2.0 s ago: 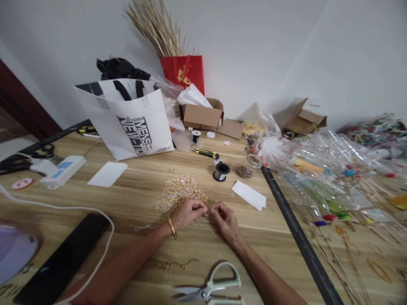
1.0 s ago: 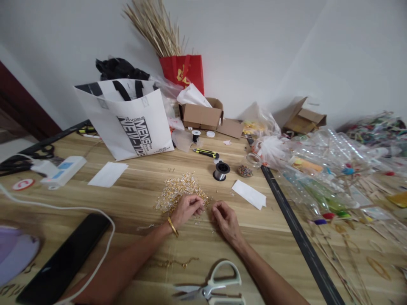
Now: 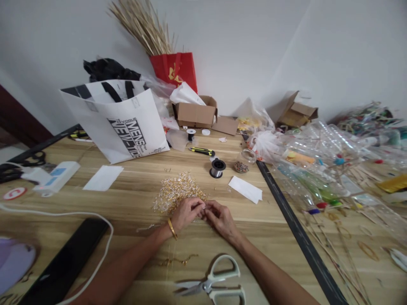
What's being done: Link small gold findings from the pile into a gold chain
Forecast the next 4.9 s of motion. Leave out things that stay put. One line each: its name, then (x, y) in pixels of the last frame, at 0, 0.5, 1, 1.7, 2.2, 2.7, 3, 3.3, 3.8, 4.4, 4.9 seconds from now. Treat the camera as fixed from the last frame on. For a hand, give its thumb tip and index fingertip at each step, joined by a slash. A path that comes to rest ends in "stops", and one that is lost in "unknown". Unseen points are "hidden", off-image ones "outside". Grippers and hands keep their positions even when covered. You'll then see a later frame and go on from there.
left hand: (207, 206)/(206, 212) (205, 204)/(204, 211) (205, 203)/(203, 210) (207, 207)/(205, 212) (205, 203)/(205, 210) (206, 211)/(204, 216) (207, 212)/(209, 213) (206, 212)/(207, 215) (202, 210)/(200, 218) (191, 213)/(195, 217) (194, 213)/(196, 215)
right hand: (205, 211)/(201, 206) (208, 209)/(207, 206) (207, 210)/(207, 211) (206, 211)/(204, 213) (209, 207)/(209, 211) (210, 207)/(210, 211) (210, 206)/(211, 210) (210, 207)/(210, 211) (212, 205)/(212, 209) stops

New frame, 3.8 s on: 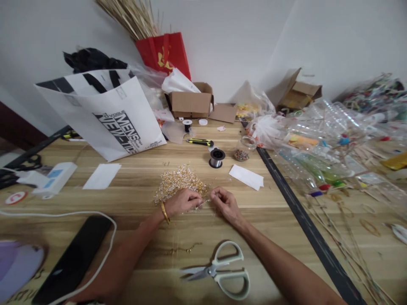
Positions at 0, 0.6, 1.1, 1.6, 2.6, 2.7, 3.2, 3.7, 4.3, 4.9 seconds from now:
thin beaded chain with ring clasp: (199, 207) (197, 206) (195, 208) (195, 207) (205, 221) stops
left hand: (202, 201)/(201, 209) (192, 204)/(196, 208) (195, 204)/(198, 206) (194, 204)/(196, 207) (201, 221)/(202, 226) (202, 218)/(203, 221) (211, 215)/(209, 216) (210, 210)/(209, 213) (205, 199)/(206, 200) (206, 201)/(205, 199)
right hand: (212, 196)/(212, 199) (212, 196)/(214, 199) (213, 195)/(214, 199) (212, 196)/(213, 200) (208, 208)/(211, 210) (209, 209)/(212, 211) (215, 212)/(216, 216) (215, 212)/(216, 214) (213, 208)/(215, 210) (213, 208)/(214, 210)

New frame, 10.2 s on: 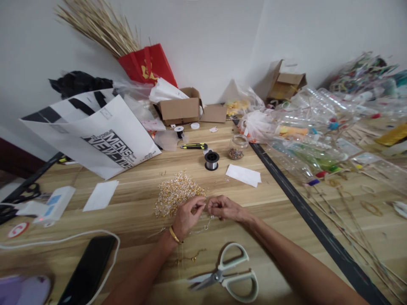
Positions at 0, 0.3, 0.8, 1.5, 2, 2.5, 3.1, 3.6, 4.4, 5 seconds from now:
left hand: (202, 206)/(206, 199) (203, 206)/(208, 201) (204, 207)/(210, 202) (205, 207)/(210, 203) (207, 210)/(210, 207) (203, 206)/(209, 200) (206, 207)/(213, 198) (204, 208)/(210, 195) (204, 208)/(211, 197) (203, 205)/(208, 195)

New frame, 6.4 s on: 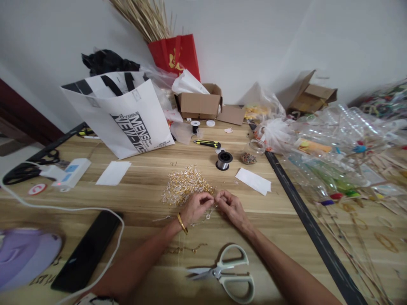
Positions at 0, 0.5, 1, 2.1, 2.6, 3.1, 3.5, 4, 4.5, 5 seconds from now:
left hand: (214, 202)/(216, 205) (215, 204)/(214, 208) (215, 207)/(215, 207) (215, 210)/(214, 211) (215, 208)/(214, 212) (212, 203)/(212, 209) (207, 209)/(211, 207) (202, 208)/(209, 209) (201, 202)/(207, 202) (205, 210)/(207, 212)
right hand: (217, 198)/(218, 202) (218, 198)/(219, 200) (221, 196)/(220, 195) (217, 201)/(216, 200) (215, 202)/(214, 201) (216, 202)/(217, 204) (213, 213)/(211, 213) (210, 212)/(208, 215) (212, 210)/(210, 213) (212, 210)/(210, 213)

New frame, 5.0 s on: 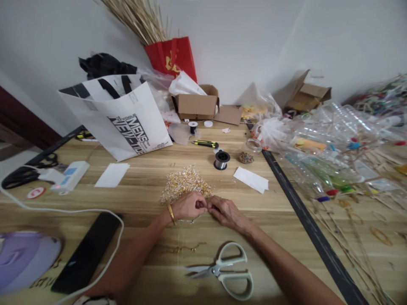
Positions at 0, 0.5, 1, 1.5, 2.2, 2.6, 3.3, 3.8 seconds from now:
left hand: (203, 209)/(206, 211) (204, 206)/(206, 210) (208, 203)/(209, 206) (208, 205)/(208, 200) (210, 201)/(208, 197) (213, 203)/(210, 198) (213, 205)/(210, 200) (213, 205)/(211, 201)

